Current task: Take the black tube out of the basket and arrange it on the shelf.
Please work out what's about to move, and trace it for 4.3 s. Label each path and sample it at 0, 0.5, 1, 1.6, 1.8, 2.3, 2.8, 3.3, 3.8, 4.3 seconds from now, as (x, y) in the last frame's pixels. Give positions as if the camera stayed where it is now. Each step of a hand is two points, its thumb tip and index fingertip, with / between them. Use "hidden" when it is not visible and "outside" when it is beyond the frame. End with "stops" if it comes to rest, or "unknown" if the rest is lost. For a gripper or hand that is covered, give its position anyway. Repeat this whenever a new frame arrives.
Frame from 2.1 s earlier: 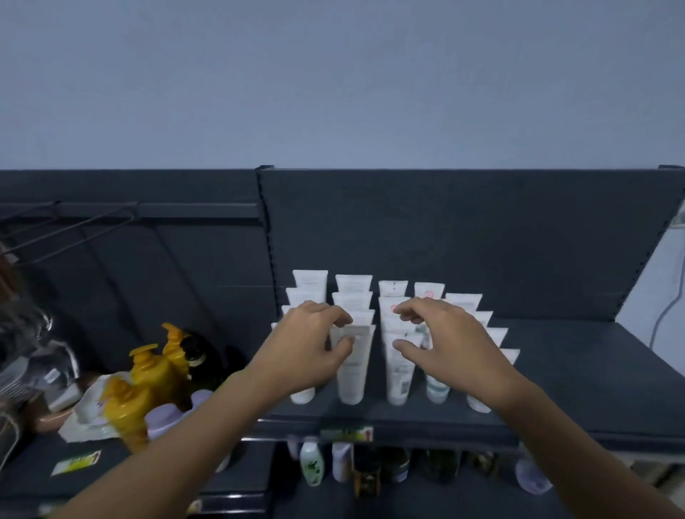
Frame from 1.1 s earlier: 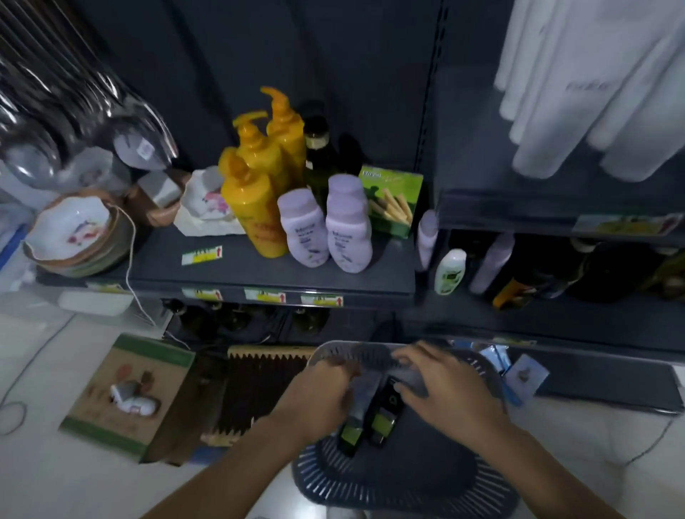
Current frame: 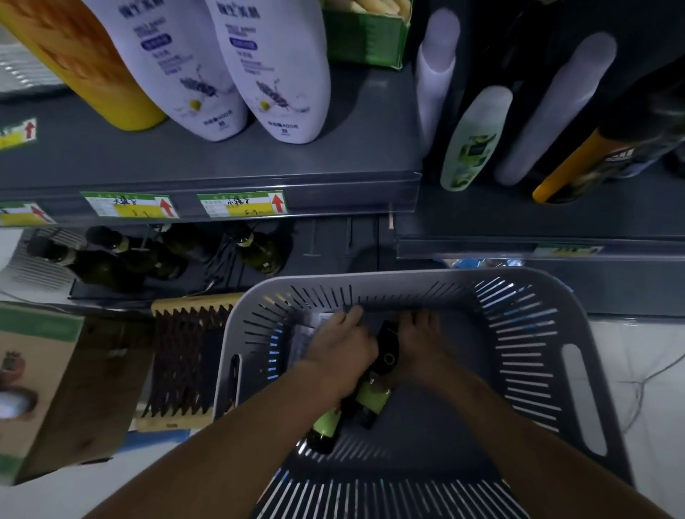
black tube with orange and green bands: (330, 419) (351, 415) (388, 349) hidden hidden hidden hidden hidden hidden hidden
black tube with purple and green bands: (381, 375) (400, 385) (487, 354) hidden hidden hidden hidden hidden hidden hidden
left hand: (346, 364)/(356, 342) (355, 359)/(364, 352) (388, 281)/(427, 270) unknown
right hand: (371, 388)/(399, 318) (413, 357)/(423, 357) (502, 295)/(536, 322) unknown

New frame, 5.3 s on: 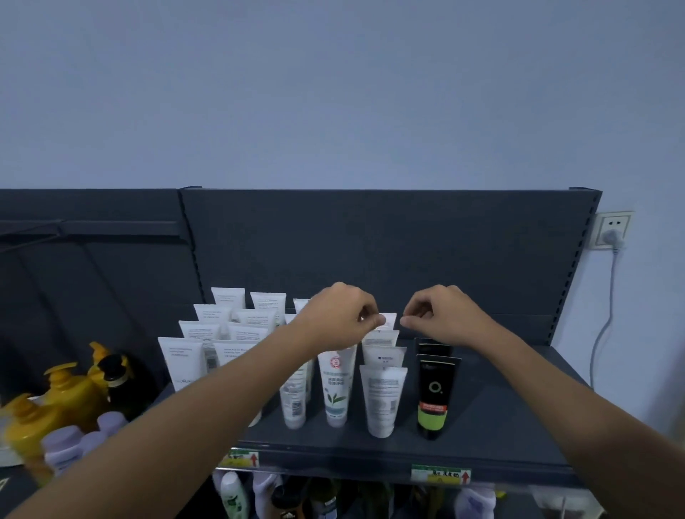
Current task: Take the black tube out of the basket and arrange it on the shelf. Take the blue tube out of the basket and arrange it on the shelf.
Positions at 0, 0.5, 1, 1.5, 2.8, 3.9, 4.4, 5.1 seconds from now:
pale blue tube: outside outside outside outside outside outside outside (490, 434)
pale blue tube: outside outside outside outside outside outside outside (523, 412)
left hand: (385, 313)/(375, 317) (177, 356)/(189, 346) outside/(28, 513) outside outside (22, 476)/(12, 486) (154, 446)/(154, 460) (476, 391)/(478, 387)
right hand: (401, 321)/(406, 320) (210, 352)/(225, 336) (9, 518)/(44, 483) outside outside (62, 511)/(83, 507) (215, 483)/(232, 478) (505, 378)/(524, 379)

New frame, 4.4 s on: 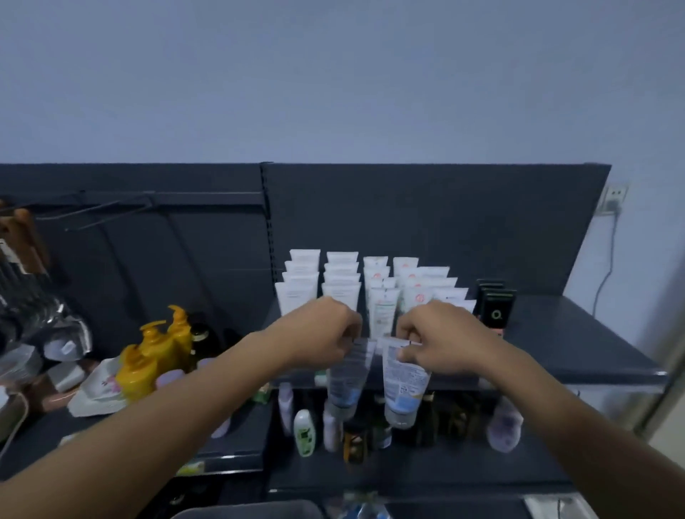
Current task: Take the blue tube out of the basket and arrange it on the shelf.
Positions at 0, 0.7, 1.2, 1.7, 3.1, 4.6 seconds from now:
pale blue tube: (349, 378) (560, 327) (552, 318) (548, 322) (538, 316) (538, 316)
pale blue tube: (405, 383) (576, 316) (551, 292) (542, 297) (526, 295) (526, 295)
left hand: (340, 337)/(345, 344) (546, 301)/(545, 300) (549, 293)/(547, 294) (546, 292)/(544, 295) (526, 263)/(516, 262) (306, 271)/(307, 271)
right hand: (395, 353)/(408, 349) (561, 294)/(577, 293) (539, 284)/(551, 284) (530, 290)/(543, 291) (517, 263)/(516, 262) (346, 270)/(342, 271)

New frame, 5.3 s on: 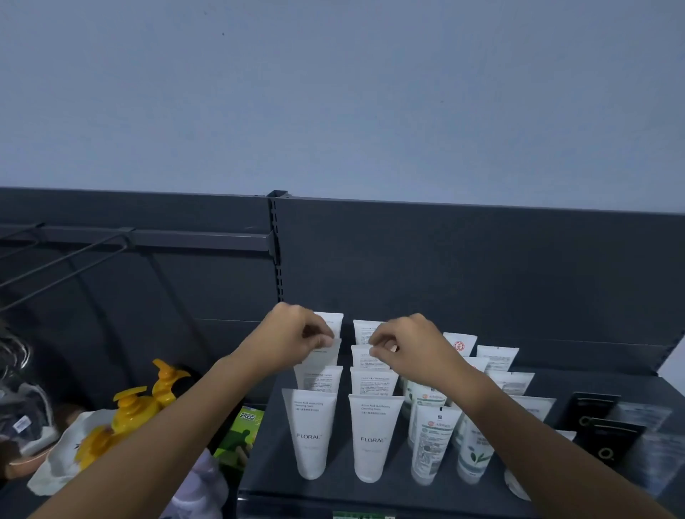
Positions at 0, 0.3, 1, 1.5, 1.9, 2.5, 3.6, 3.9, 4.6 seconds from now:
black tube with orange and green bands: (606, 449) (606, 449) (606, 449) (606, 449) (606, 449) (606, 449) (605, 460) stops
left hand: (328, 339)/(331, 337) (321, 337)/(330, 332) (334, 328)/(340, 324) (462, 388)/(455, 385) (453, 405)/(449, 399) (489, 372)/(486, 366) (572, 426)/(563, 416) (573, 421)/(563, 420) (570, 421)/(565, 419)
right hand: (371, 348)/(370, 345) (370, 349)/(368, 343) (386, 331)/(384, 321) (491, 396)/(491, 392) (491, 421)/(490, 410) (543, 375)/(540, 371) (636, 435)/(624, 416) (632, 434)/(628, 426) (635, 441)/(626, 426)

